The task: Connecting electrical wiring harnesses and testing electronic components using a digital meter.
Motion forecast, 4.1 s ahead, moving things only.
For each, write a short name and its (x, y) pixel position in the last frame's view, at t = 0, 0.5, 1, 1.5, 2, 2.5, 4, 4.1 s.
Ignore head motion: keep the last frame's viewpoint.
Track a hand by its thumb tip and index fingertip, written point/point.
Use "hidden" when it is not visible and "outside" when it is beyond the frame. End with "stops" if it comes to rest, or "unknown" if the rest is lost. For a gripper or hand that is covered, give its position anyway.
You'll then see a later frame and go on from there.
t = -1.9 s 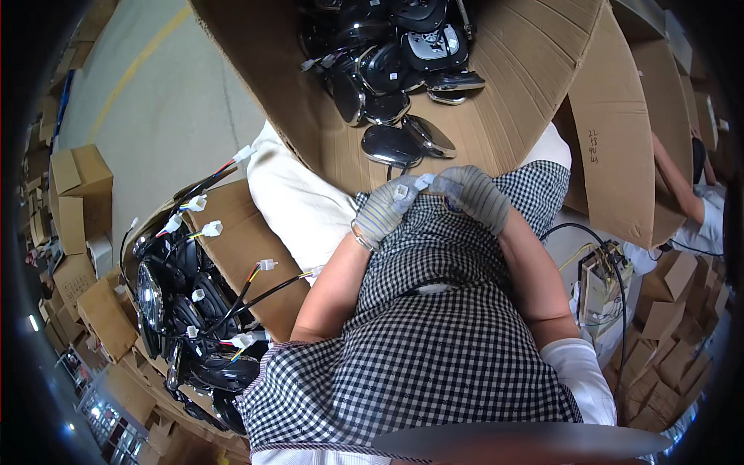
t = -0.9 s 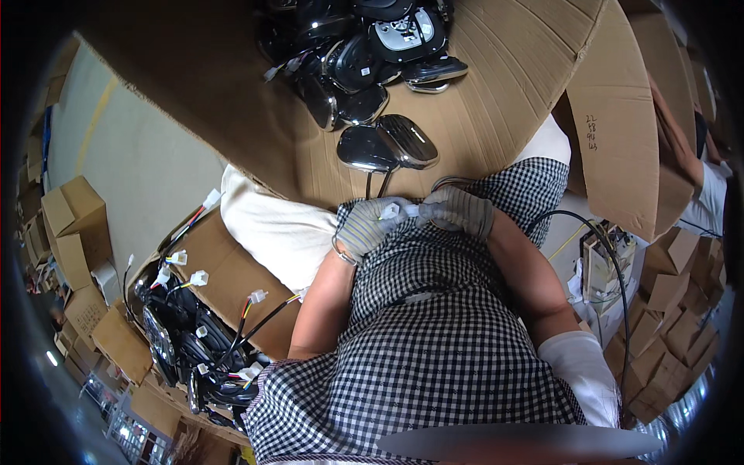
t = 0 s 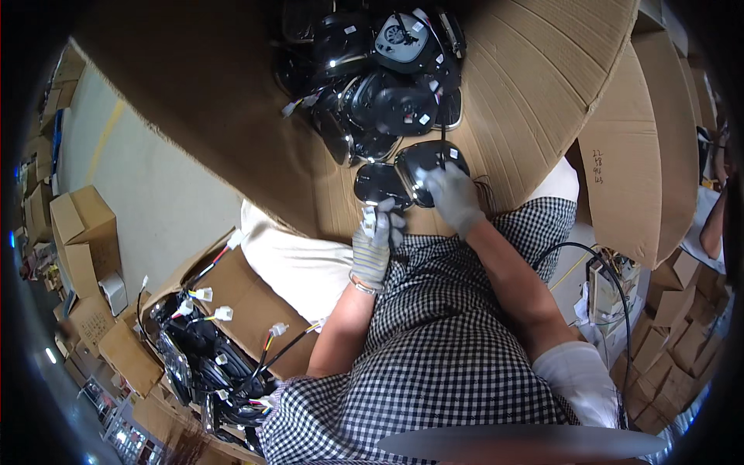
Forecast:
test cable with white plug: (484, 195) (484, 195) (421, 233) (413, 256) (411, 243) (407, 235) (418, 219) (417, 222)
bunch of black wired display meters: (389, 184) (386, 190) (373, 188) (383, 178) (383, 177) (386, 178) (386, 171) (386, 169)
black chrome-rimmed display meter: (432, 169) (424, 167) (413, 193) (416, 183) (417, 178) (416, 174) (444, 171) (444, 168)
left hand: (384, 213)/(393, 204) (355, 234)/(371, 198) (385, 222)/(386, 230) (381, 225)/(389, 208) (376, 226)/(382, 210) (370, 232)/(378, 210) (401, 228)/(400, 212) (400, 228)/(398, 212)
right hand: (424, 178)/(426, 176) (427, 218)/(432, 214) (426, 250)/(426, 248) (408, 257)/(414, 255) (407, 244)/(411, 247) (402, 239)/(406, 239) (421, 226)/(416, 229) (422, 231)/(415, 232)

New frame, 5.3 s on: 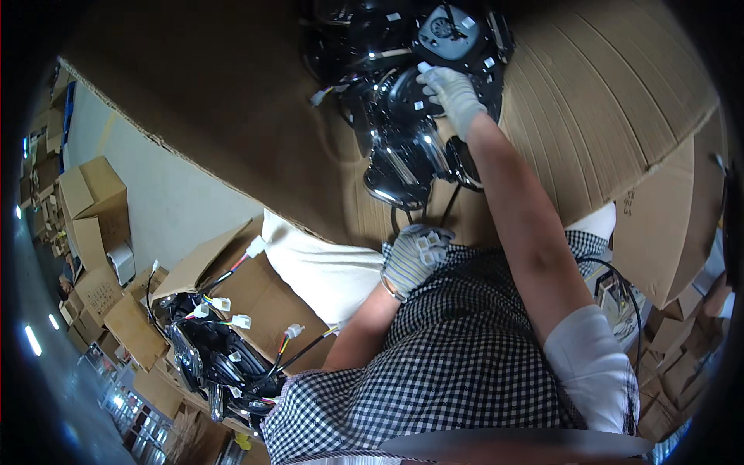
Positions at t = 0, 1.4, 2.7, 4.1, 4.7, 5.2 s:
test cable with white plug: hidden (460, 242) hidden (479, 253) (478, 240) (479, 252)
bunch of black wired display meters: (409, 169) (424, 169) (420, 171) (423, 180) stops
black chrome-rimmed display meter: hidden hidden (459, 56) (460, 176) stops
right hand: (425, 72)/(418, 80) (470, 251)/(471, 247) (437, 66)/(434, 61) (492, 263)/(484, 262) (479, 262)/(481, 255) (487, 262)/(482, 268)

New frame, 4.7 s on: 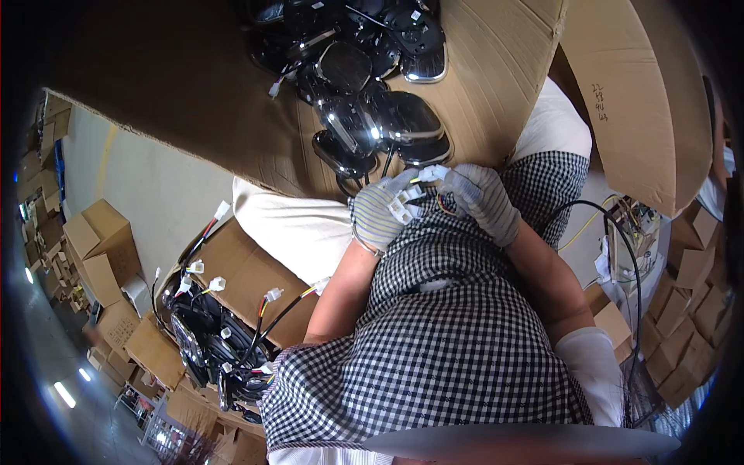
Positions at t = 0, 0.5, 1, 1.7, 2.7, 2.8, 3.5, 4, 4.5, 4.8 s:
test cable with white plug: (439, 173) (442, 184) (441, 181) (451, 140) (442, 150) (431, 174) (383, 248) (381, 242) (381, 237) (383, 230)
bunch of black wired display meters: (378, 130) (378, 132) (373, 127) (269, 262) (248, 316) (247, 315) (252, 345) stops
left hand: (411, 194)/(413, 172) (418, 201)/(415, 176) (416, 204)/(410, 178) (152, 442)/(139, 423) (198, 429)/(195, 427) (194, 426)/(190, 427) (353, 359)/(307, 349) (300, 349)/(271, 347) (322, 337)/(309, 332) (283, 302)/(256, 291)
right hand: (448, 196)/(447, 188) (453, 192)/(451, 201) (450, 182)/(445, 199) (461, 136)/(445, 139) (447, 149)/(438, 150) (438, 175)/(432, 174) (390, 255)/(402, 247) (388, 249)/(400, 243) (389, 243)/(397, 240) (391, 236)/(402, 230)

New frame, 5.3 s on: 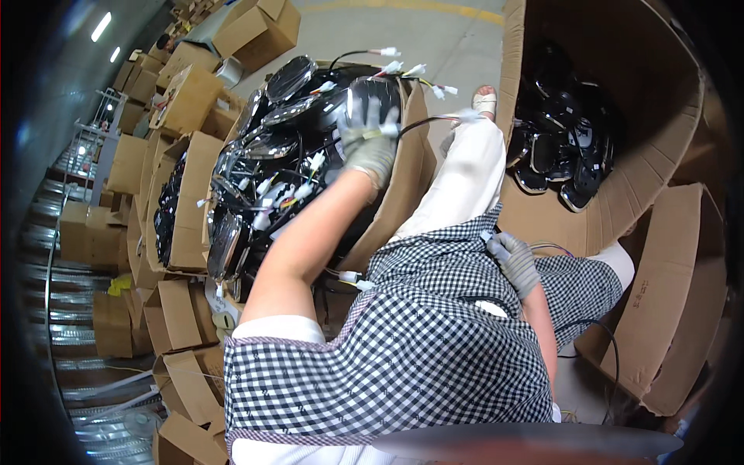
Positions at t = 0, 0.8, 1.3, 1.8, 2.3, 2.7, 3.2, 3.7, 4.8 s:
test cable with white plug: (487, 237) (582, 217) (580, 175) (587, 181) (582, 220) (546, 249) (519, 252) hidden hidden
black oval display meter with cable: hidden (544, 135) (509, 151) (533, 145) (562, 173) (551, 180) (537, 182) (542, 176) (533, 170)
digital speedometer with white logo: hidden hidden hidden hidden (575, 202) (575, 202) (575, 202) (575, 202) (567, 215)
left hand: (393, 130)/(393, 112) (521, 179)/(516, 174) (498, 112)/(502, 113) (553, 176)/(556, 180) (538, 247)/(544, 236) (530, 255)/(535, 246) (509, 251)/(511, 248) (514, 211)/(513, 216) (508, 209)/(518, 207)
right hand: (492, 242)/(493, 245) (591, 222)/(575, 227) (587, 180)/(576, 186) (592, 188)/(582, 190) (588, 228)/(575, 230) (551, 254)/(544, 258) (526, 252)/(513, 262) (538, 236)/(546, 231) (536, 232)/(527, 228)

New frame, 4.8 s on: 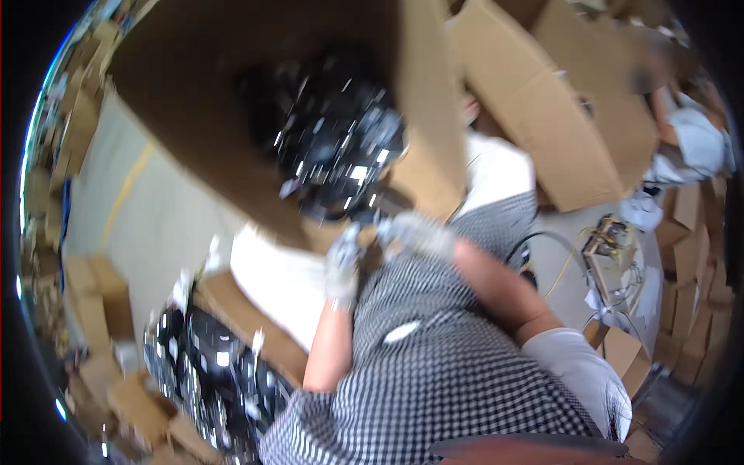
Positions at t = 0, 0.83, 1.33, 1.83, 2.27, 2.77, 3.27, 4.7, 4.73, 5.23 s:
test cable with white plug: hidden (397, 261) (392, 242) (386, 223) (398, 251) (392, 259) (390, 264) stops
left hand: (355, 241)/(360, 227) (389, 263)/(389, 263) (351, 231)/(348, 224) (371, 234)/(356, 212) (391, 261)/(388, 242) (389, 270)/(389, 260) (385, 275)/(380, 267) (395, 275)/(394, 262) (388, 264)/(387, 253) (377, 223)/(375, 220)
right hand: (390, 235)/(382, 239) (404, 261)/(405, 261) (387, 255)/(385, 256) (389, 230)/(390, 237) (402, 251)/(399, 252) (393, 263)/(394, 266) (390, 267)/(394, 271) (393, 275)/(398, 273) (393, 277)/(399, 273) (388, 292)/(396, 281)

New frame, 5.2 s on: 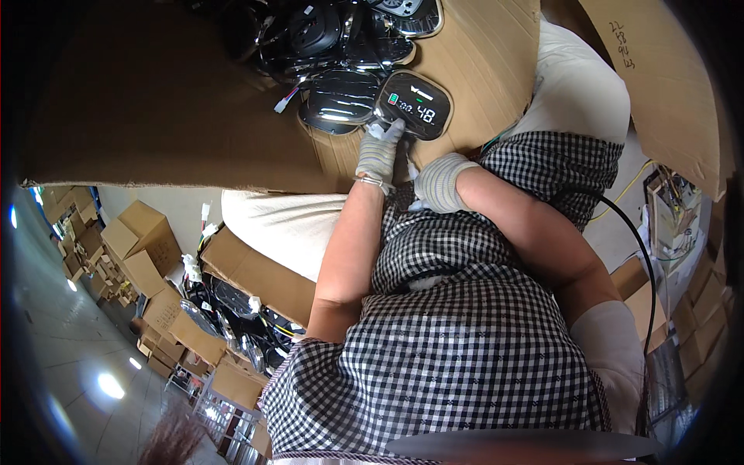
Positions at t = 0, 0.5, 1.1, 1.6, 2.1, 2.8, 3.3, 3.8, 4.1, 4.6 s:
test cable with white plug: (416, 177) (422, 161) (426, 147) stops
digital speedometer with white logo: (414, 105) (341, 78) (321, 83) (324, 78) (324, 74) (325, 63) stops
left hand: (402, 121)/(401, 116) (347, 121)/(342, 90) (331, 127)/(325, 91) (333, 121)/(326, 82) (333, 118)/(326, 82) (333, 103)/(326, 76) stops
right hand: (415, 211)/(427, 192) (427, 166)/(438, 160) (430, 153)/(439, 143) (430, 153)/(441, 145) stops

